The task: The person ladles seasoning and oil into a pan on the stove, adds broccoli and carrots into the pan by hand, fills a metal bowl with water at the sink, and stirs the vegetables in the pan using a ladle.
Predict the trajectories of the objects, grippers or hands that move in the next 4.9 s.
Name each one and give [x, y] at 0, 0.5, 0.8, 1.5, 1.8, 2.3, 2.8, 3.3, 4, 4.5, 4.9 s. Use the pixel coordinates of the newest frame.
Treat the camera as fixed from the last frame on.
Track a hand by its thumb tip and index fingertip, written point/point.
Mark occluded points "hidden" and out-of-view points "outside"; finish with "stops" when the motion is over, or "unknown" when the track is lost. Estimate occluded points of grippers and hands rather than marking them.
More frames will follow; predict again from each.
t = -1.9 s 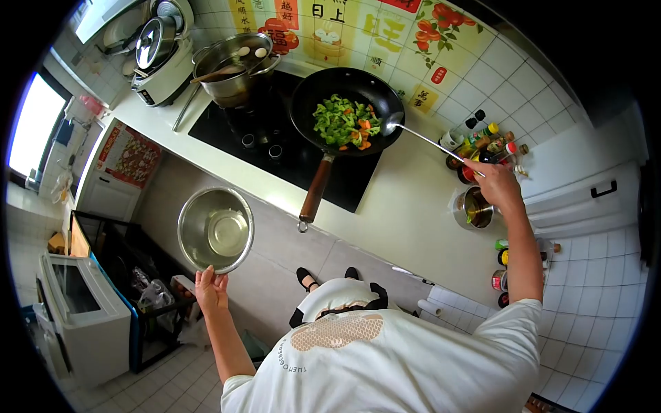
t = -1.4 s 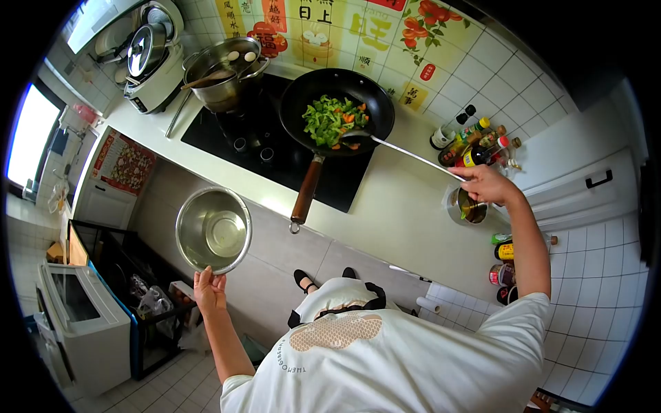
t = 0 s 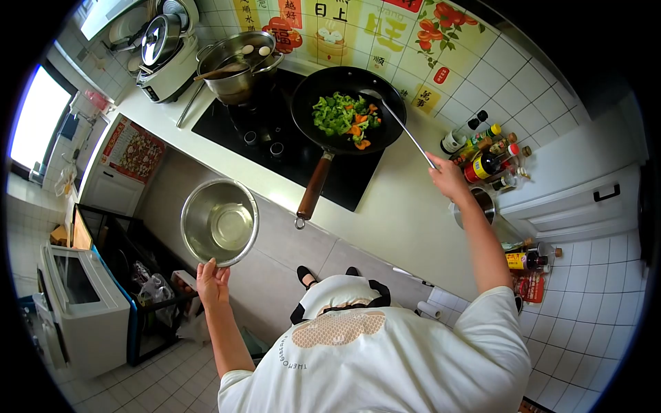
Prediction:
stainless steel bowl: [220, 223] [223, 219] [227, 218] [208, 230] [159, 212] [123, 174] [97, 152] [84, 147] [79, 154] [87, 144] [89, 136]
long-handled metal ladle: [404, 128] [393, 127] [389, 137] [389, 137] [389, 137] [389, 137] hidden hidden hidden hidden hidden
left hand: [210, 260]/[207, 259] [214, 258]/[212, 255] [217, 255]/[214, 255] [204, 265]/[202, 266] [160, 241]/[160, 240] [125, 193]/[127, 193] [89, 170]/[93, 171] [80, 160]/[81, 160] [78, 161]/[78, 161] [87, 151]/[86, 152] [88, 145]/[87, 144]
right hand: [431, 171]/[427, 155] [416, 171]/[414, 155] [408, 177]/[408, 158] [274, 244]/[266, 224] [174, 228]/[180, 223] [136, 174]/[137, 176] [108, 142]/[109, 143] [91, 133]/[92, 134] [90, 135]/[91, 137] [91, 147]/[94, 149] [87, 140]/[86, 144]

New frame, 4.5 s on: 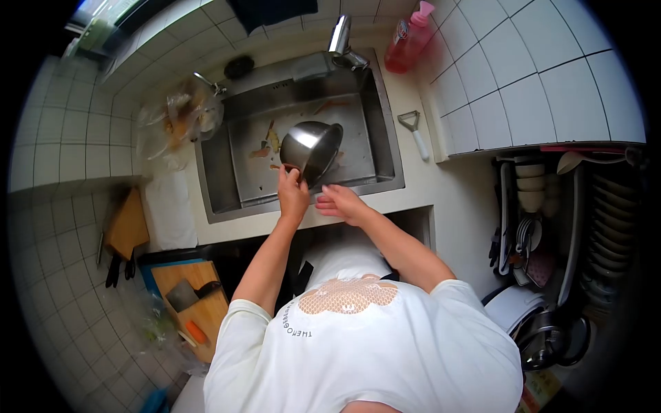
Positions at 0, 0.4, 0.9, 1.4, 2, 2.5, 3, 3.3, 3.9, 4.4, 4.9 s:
stainless steel bowl: [311, 152] [335, 146] [313, 147] [312, 120] [315, 120] [322, 146] [327, 120] [317, 119] [321, 127] [303, 134] [264, 156]
left hand: [301, 178]/[299, 178] [319, 181]/[319, 178] [300, 175]/[297, 172] [304, 149]/[301, 146] [303, 143]/[300, 143] [307, 169]/[307, 168] [316, 144]/[315, 142] [305, 143]/[304, 142] [308, 152]/[307, 150] [291, 165]/[288, 163] [253, 192]/[252, 187]
right hand: [323, 191]/[323, 190] [320, 153]/[309, 151] [319, 159]/[315, 160] [356, 63]/[354, 66] [360, 68]/[360, 69] [359, 65]/[360, 70] [362, 68]/[364, 79] [361, 68]/[363, 78] [362, 68]/[362, 76] [380, 65]/[376, 77] [387, 137]/[380, 147]

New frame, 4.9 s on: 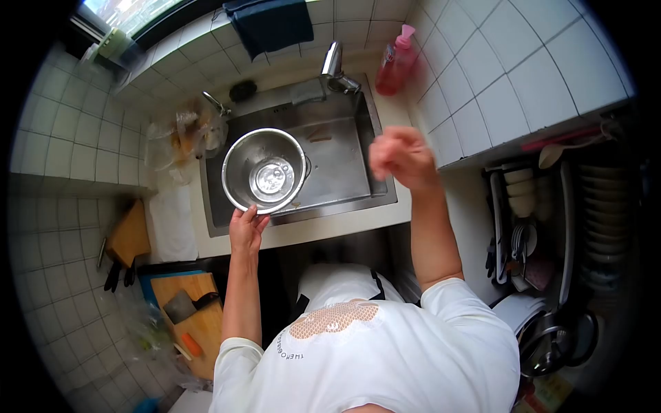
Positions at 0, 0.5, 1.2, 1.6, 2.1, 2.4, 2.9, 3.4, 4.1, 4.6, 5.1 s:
stainless steel bowl: [264, 171] [271, 192] [351, 249] [402, 322] [430, 383] [431, 405] outside outside outside outside outside
left hand: [253, 204]/[252, 200] [255, 222]/[253, 218] [321, 275]/[321, 267] [371, 342]/[371, 338] [403, 392]/[405, 390] [409, 411]/[411, 409] outside outside outside outside outside
right hand: [369, 142]/[365, 152] [370, 220]/[356, 217] [375, 325]/[377, 313] [403, 365]/[405, 354] [404, 406]/[407, 398] outside/[412, 412] outside outside outside outside outside

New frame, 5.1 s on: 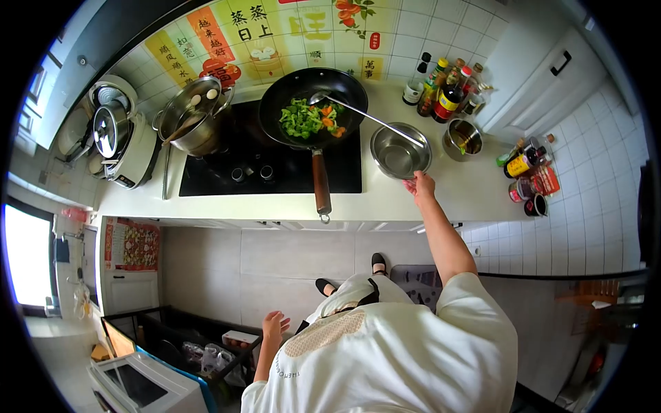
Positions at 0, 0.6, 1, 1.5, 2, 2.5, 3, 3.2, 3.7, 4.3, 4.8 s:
stainless steel bowl: [401, 151] [399, 134] stops
long-handled metal ladle: [369, 117] [367, 120] [365, 119] [346, 118] [342, 119] [385, 115] [372, 101] [360, 118] [356, 139] [355, 97] [338, 119]
left hand: [280, 313]/[280, 312] [316, 316]/[315, 315] [303, 328]/[303, 327] [294, 319]/[293, 319] [295, 324]/[295, 325] [299, 328]/[298, 327] [297, 325]/[296, 326] [301, 329]/[301, 329] [300, 323]/[299, 324] stops
right hand: [414, 172]/[412, 175] [418, 150]/[417, 155] [404, 137]/[402, 132] [373, 144]/[370, 129] [397, 133]/[376, 124] [439, 142]/[426, 128] [405, 129]/[399, 120] [391, 134]/[385, 129] [420, 158]/[405, 150] [393, 124]/[386, 117] [392, 128]/[379, 119]

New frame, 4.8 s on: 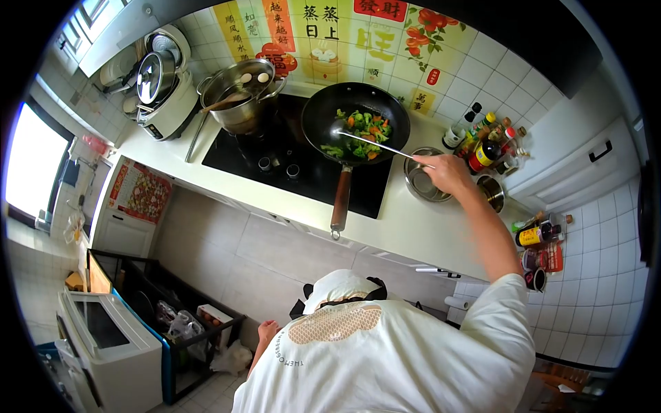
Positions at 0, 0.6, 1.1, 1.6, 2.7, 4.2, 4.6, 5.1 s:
long-handled metal ladle: [379, 146] [441, 159] [421, 138] [405, 135] [444, 154] [406, 161] [425, 151] [438, 145]
left hand: [276, 322]/[276, 321] [278, 313]/[279, 311] [282, 318]/[280, 318] [283, 321]/[282, 319] [315, 343]/[313, 343] [283, 318]/[283, 318] [281, 309]/[281, 310] [278, 307]/[278, 306]
right hand: [427, 170]/[418, 158] [486, 188]/[478, 174] [447, 178]/[442, 167] [425, 170]/[421, 160] [491, 183]/[483, 170] [455, 194]/[446, 183] [474, 188]/[465, 177] [486, 178]/[479, 165]

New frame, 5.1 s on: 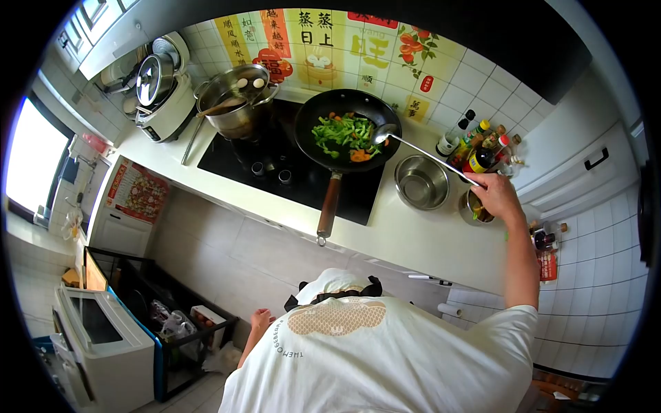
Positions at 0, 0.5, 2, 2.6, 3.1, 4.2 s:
long-handled metal ladle: [427, 154] [427, 148] [363, 137] [362, 149] [361, 154] [390, 162]
left hand: [269, 310]/[269, 309] [270, 317]/[271, 316] [274, 320]/[273, 321] [273, 322]/[273, 322] [273, 325]/[272, 325] [283, 323]/[282, 323]
right hand: [475, 188]/[468, 174] [468, 180]/[463, 168] [389, 171]/[389, 161] [390, 184]/[388, 174] [402, 191]/[398, 179] [438, 199]/[429, 187]

